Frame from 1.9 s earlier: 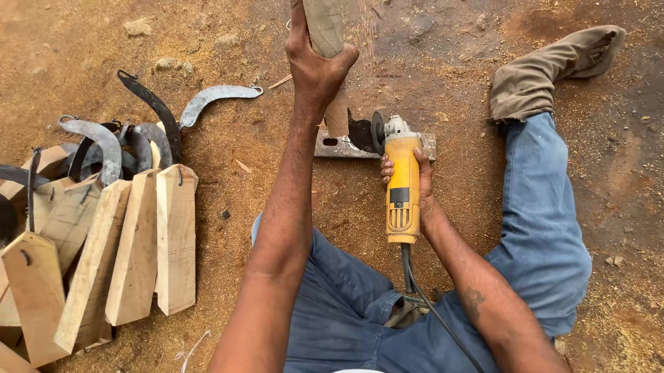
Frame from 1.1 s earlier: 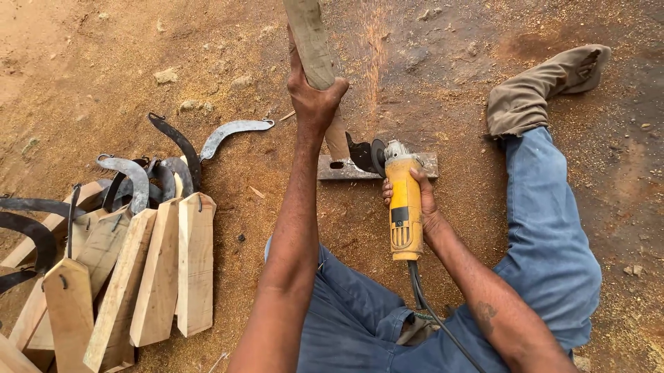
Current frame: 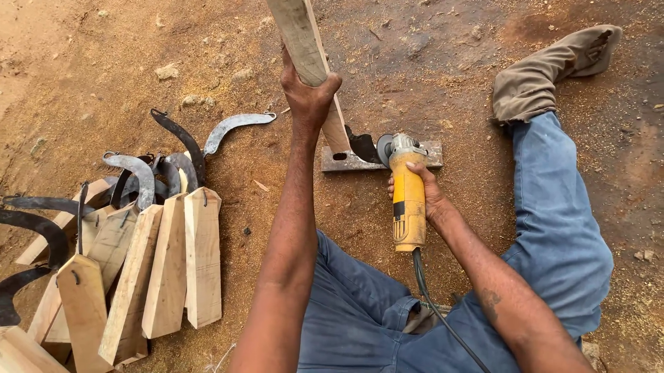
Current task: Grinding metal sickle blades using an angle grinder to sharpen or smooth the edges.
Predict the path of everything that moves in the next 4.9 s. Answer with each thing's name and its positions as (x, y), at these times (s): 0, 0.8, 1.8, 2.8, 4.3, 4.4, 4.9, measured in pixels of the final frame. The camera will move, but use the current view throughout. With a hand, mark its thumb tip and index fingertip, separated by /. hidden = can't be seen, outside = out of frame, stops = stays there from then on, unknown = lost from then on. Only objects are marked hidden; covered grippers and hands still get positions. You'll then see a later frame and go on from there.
yellow angle grinder: (407, 191) (410, 196) (404, 187) (417, 185) (455, 201) (444, 202) (435, 198)
curved sickle blade with wooden handle: (331, 116) (332, 122) (326, 118) (325, 119) (323, 206) stops
left hand: (334, 74)/(303, 37) (334, 75)/(302, 32) (328, 68)/(295, 26) (327, 69)/(294, 24) (311, 224)/(311, 217) (399, 196)/(390, 200) (434, 198)/(450, 219)
right hand: (409, 163)/(391, 174) (403, 170)/(396, 178) (397, 162)/(390, 171) (409, 159)/(407, 167) (442, 180)/(440, 179) (427, 183)/(429, 182) (417, 185)/(419, 185)

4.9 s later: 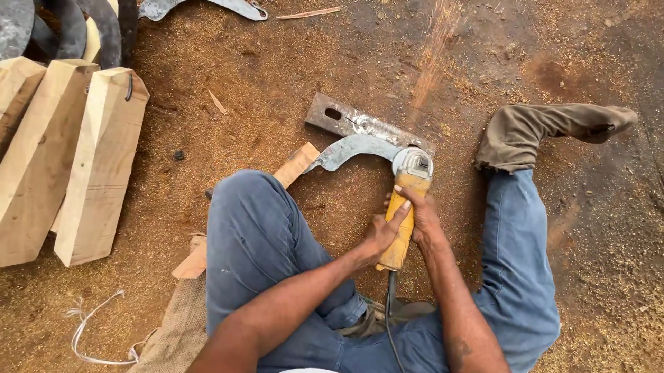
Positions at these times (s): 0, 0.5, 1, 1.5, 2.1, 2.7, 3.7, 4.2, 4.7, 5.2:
yellow angle grinder: (405, 207) (412, 217) (411, 217) (414, 217) (405, 201) (409, 201) (385, 192) (382, 194) (386, 198) (375, 200)
left hand: (405, 207)/(403, 230) (412, 216)/(412, 236) (411, 217)/(409, 240) (413, 218)/(411, 238) (403, 204)/(408, 224) (407, 202)/(409, 224) (383, 199)/(386, 202) (381, 198)/(392, 210) (386, 204)/(393, 214) (376, 207)/(385, 208)
right hand: (399, 189)/(396, 186) (407, 198)/(405, 195) (406, 199)/(405, 197) (411, 199)/(410, 196) (398, 184)/(395, 184) (398, 183)/(399, 181) (372, 185)/(376, 178) (367, 188)/(371, 182) (374, 189)/(374, 184) (361, 200)/(363, 190)

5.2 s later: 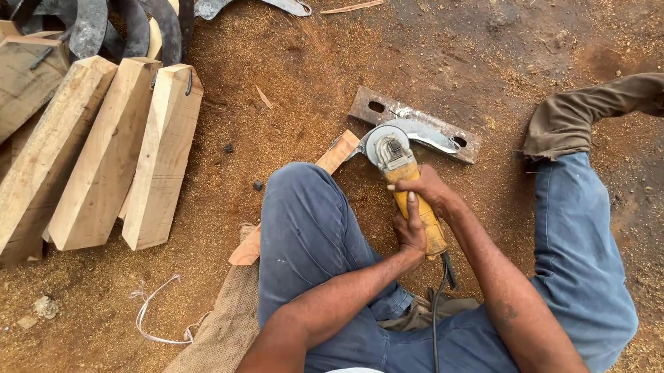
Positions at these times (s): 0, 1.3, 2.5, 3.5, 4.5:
yellow angle grinder: (409, 190) (422, 191) (426, 195) (442, 204) (439, 198)
left hand: (411, 196)/(418, 197) (423, 196)/(426, 214) (426, 199)/(429, 216) (442, 206)/(438, 229) (438, 200)/(437, 221)
right hand: (394, 190)/(395, 180) (413, 178)/(411, 175) (419, 181)/(417, 177) (437, 187)/(436, 183) (433, 180)/(432, 178)

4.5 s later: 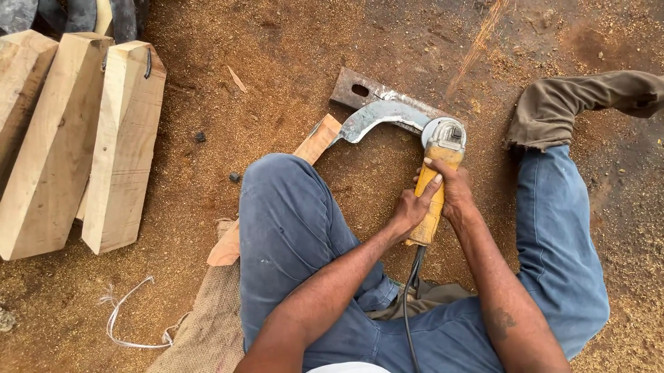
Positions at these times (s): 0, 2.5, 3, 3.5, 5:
yellow angle grinder: (435, 181) (465, 191) (464, 240) (475, 241) (483, 228)
curved sickle blade with wooden handle: (319, 138) (319, 138) (319, 138) (319, 138) (303, 148)
right hand: (430, 163)/(429, 160) (465, 195)/(446, 185) (473, 228)/(456, 212) (489, 225)/(469, 212) (499, 216)/(477, 199)

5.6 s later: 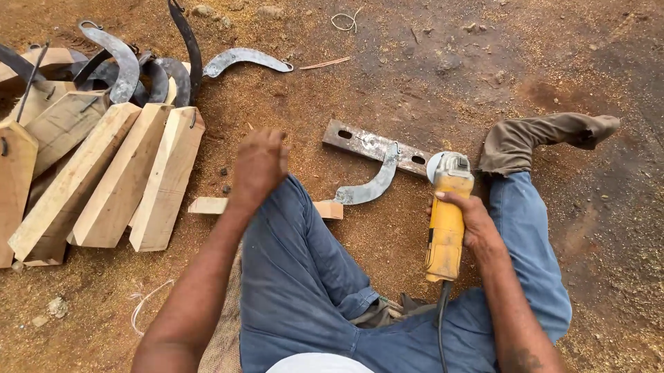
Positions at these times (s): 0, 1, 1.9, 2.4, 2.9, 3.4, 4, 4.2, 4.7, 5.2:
yellow angle grinder: (448, 216) (422, 177) (422, 184) (425, 177) (420, 185) (418, 194) (419, 198) (421, 196) (415, 199) (403, 200)
left hand: (292, 157)/(285, 151) (424, 184)/(428, 198) (427, 189)/(431, 203) (426, 187)/(431, 203) (426, 190)/(430, 204) (424, 199)/(430, 209) (422, 202)/(430, 215) (423, 204)/(431, 219) (417, 204)/(427, 221) (411, 206)/(417, 220)
right hand: (442, 193)/(435, 192) (407, 163)/(408, 162) (408, 171)/(411, 168) (408, 169)/(410, 167) (407, 178)/(410, 173) (406, 185)/(410, 181) (404, 188)/(407, 186) (403, 189)/(405, 187) (400, 189)/(402, 188) (390, 192)/(392, 190)

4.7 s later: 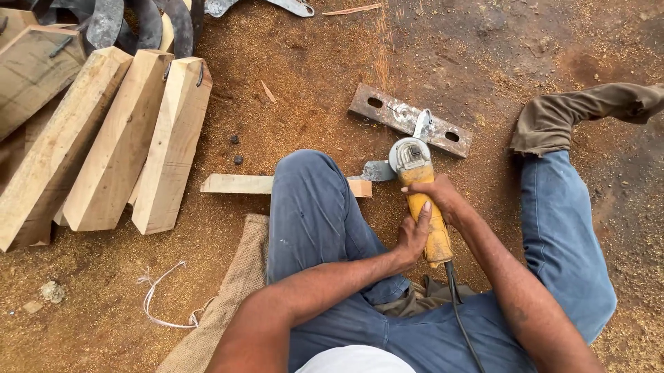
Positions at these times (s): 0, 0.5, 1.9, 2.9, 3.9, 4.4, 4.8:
yellow angle grinder: (422, 200) (409, 200) (438, 189) (422, 196) (491, 202) (502, 194) (496, 197)
left hand: (425, 207)/(431, 222) (418, 208)/(420, 219) (443, 193)/(442, 213) (425, 201)/(422, 208) unknown
right hand: (409, 190)/(409, 185) (397, 193)/(398, 187) (425, 175)/(421, 170) (411, 181)/(407, 179) (494, 185)/(477, 178) (496, 196)/(489, 172) unknown

